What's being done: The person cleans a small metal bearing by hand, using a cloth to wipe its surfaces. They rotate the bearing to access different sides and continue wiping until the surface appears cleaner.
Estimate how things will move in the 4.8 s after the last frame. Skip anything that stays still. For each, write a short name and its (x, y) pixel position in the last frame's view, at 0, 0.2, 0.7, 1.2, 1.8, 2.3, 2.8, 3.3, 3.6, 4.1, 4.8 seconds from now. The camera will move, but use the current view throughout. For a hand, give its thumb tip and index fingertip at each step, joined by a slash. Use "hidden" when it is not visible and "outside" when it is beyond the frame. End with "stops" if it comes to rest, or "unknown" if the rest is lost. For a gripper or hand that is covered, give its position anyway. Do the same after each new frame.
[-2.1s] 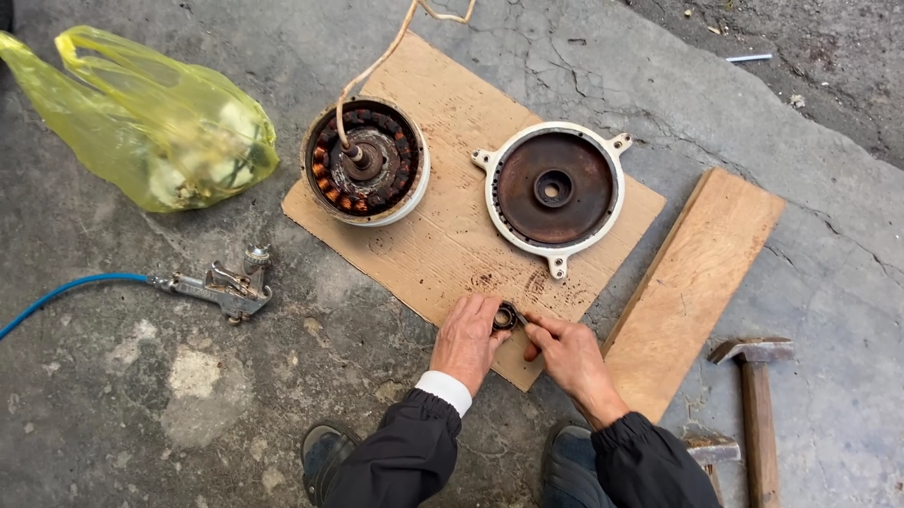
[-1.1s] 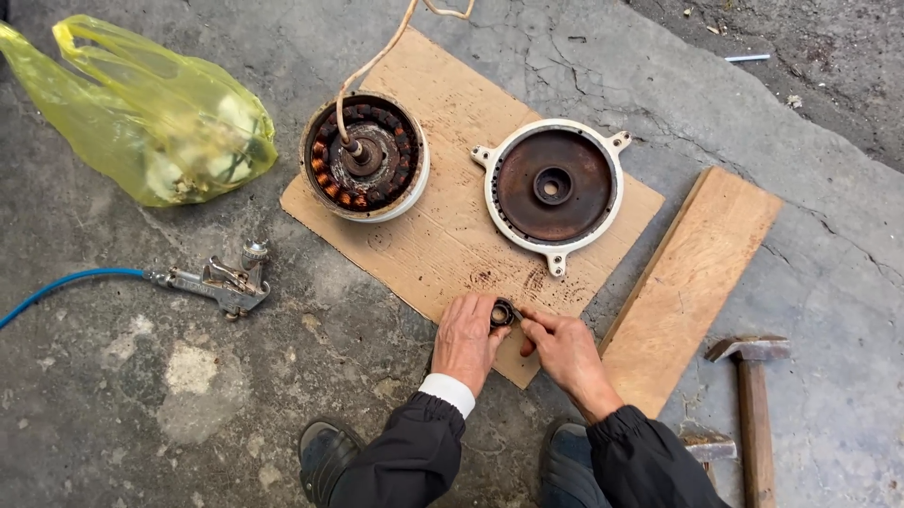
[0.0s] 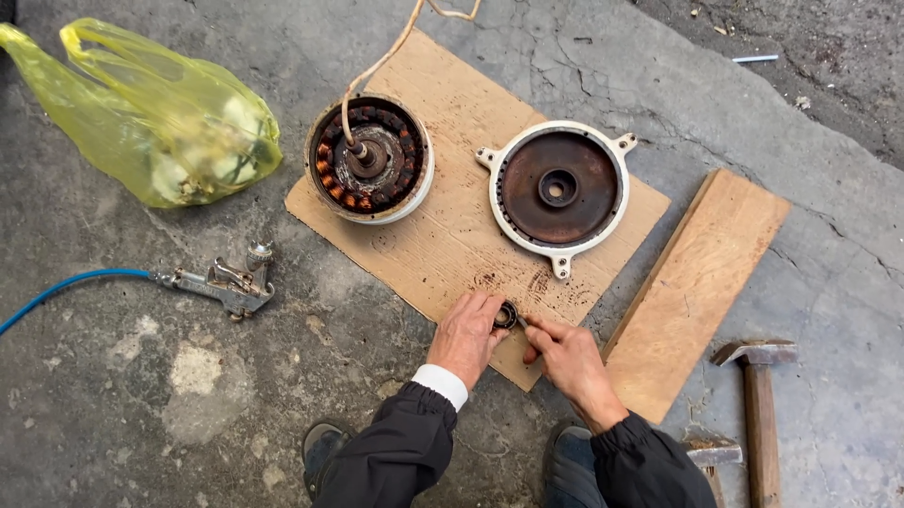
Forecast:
thin bent metal tool: (523, 323) (519, 309) (519, 310) (521, 307) (518, 305) (518, 311) (516, 306) (517, 306) (521, 314) stops

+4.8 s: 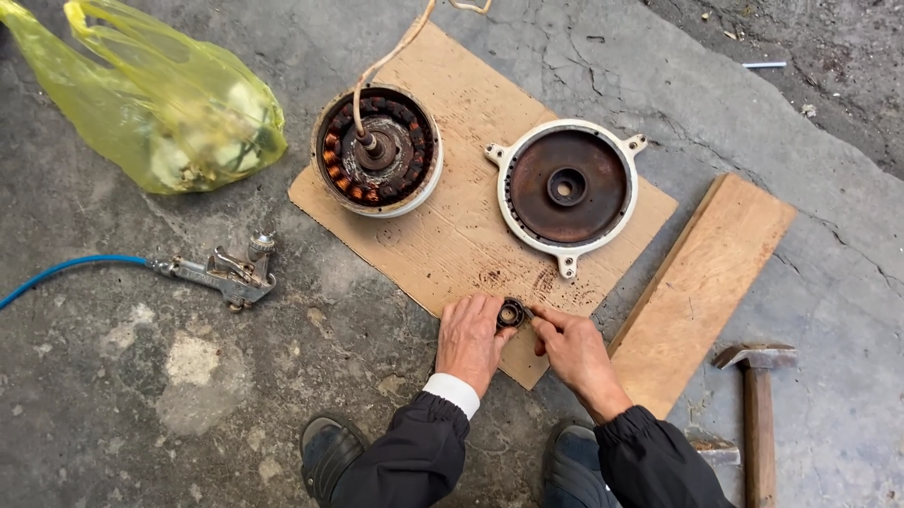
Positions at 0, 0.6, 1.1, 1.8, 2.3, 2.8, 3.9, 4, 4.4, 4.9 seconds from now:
small metal ball bearing: (510, 313) (511, 314) (508, 312) (508, 312) (509, 310) (510, 313) (513, 314) (512, 315) (511, 313) (507, 290)
thin bent metal tool: (528, 313) (527, 307) (524, 306) (525, 308) (523, 301) (529, 320) (537, 325) (536, 322) (533, 330) (561, 311)
left hand: (514, 335)/(503, 305) (509, 336)/(505, 300) (512, 329)/(500, 303) (512, 333)/(503, 299) (511, 335)/(504, 298) (516, 331)/(498, 301) (511, 323)/(506, 302) (511, 324)/(506, 302) (512, 323)/(507, 298) (515, 303)/(507, 286)
right hand: (537, 322)/(525, 310) (533, 320)/(522, 305) (531, 317)/(519, 307) (530, 319)/(519, 310) (527, 308)/(518, 304) (529, 330)/(524, 315) (539, 335)/(530, 318) (533, 327)/(527, 316) (539, 343)/(532, 326) (562, 333)/(577, 296)

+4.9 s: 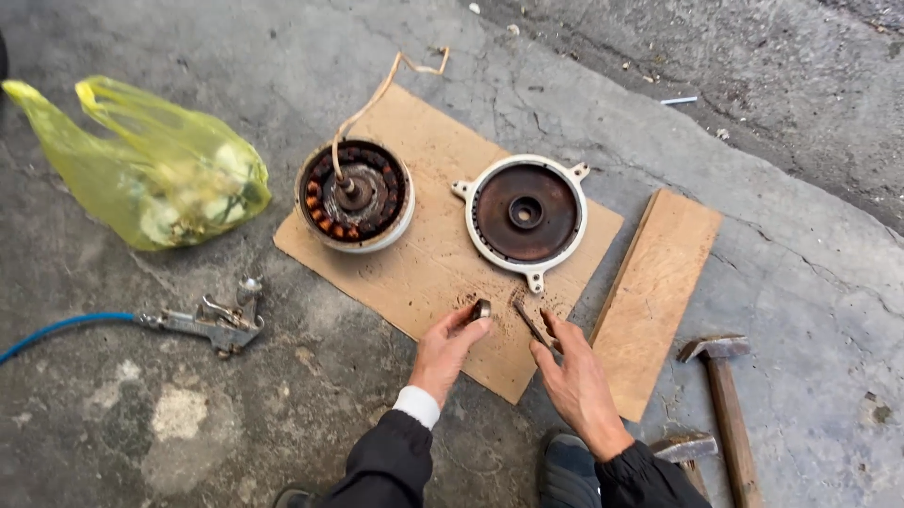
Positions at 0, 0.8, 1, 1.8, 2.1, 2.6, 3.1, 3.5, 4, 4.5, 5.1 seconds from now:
small metal ball bearing: (482, 310) (513, 316) (512, 315) (515, 319) (511, 320) (510, 326) (511, 333) (511, 337) (513, 338) stops
thin bent metal tool: (533, 325) (520, 311) stops
left hand: (489, 320)/(482, 308) (490, 317)/(521, 305) (491, 317)/(522, 306) (509, 328)/(522, 317) (506, 325)/(518, 316) (507, 334)/(513, 319) (506, 337)/(503, 320) (504, 341)/(500, 323) (506, 342)/(503, 325) (506, 342)/(503, 325) (513, 345)/(510, 325)
right hand: (535, 343)/(546, 309) (515, 341)/(525, 295) (516, 341)/(526, 297) (520, 344)/(529, 302) (517, 345)/(524, 304) (518, 339)/(517, 311) (522, 341)/(512, 311) (523, 342)/(512, 315) (527, 343)/(514, 320) stops

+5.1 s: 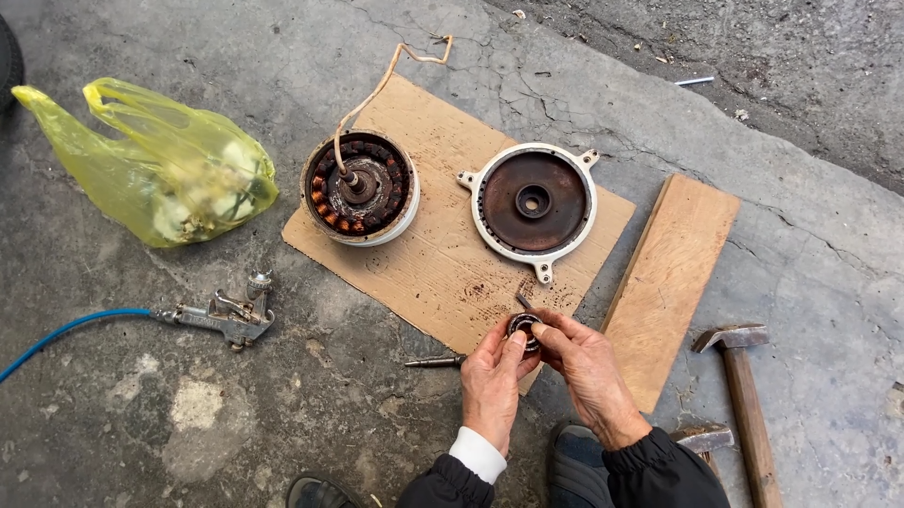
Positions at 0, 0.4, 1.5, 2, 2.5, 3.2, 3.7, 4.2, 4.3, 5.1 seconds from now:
small metal ball bearing: (525, 332) (528, 339) (529, 329) (525, 335) (525, 328) (419, 315) (340, 317) outside outside outside
left hand: (520, 336)/(518, 316) (524, 338)/(523, 314) (527, 338)/(517, 314) (516, 333)/(521, 309) (516, 323)/(521, 304) (410, 309)/(416, 296) (346, 327)/(348, 306) outside/(172, 506) outside outside
right hand: (536, 328)/(527, 312) (533, 328)/(532, 327) (538, 326)/(538, 318) (534, 327)/(535, 327) (528, 322)/(527, 323) (504, 307)/(494, 300) unknown

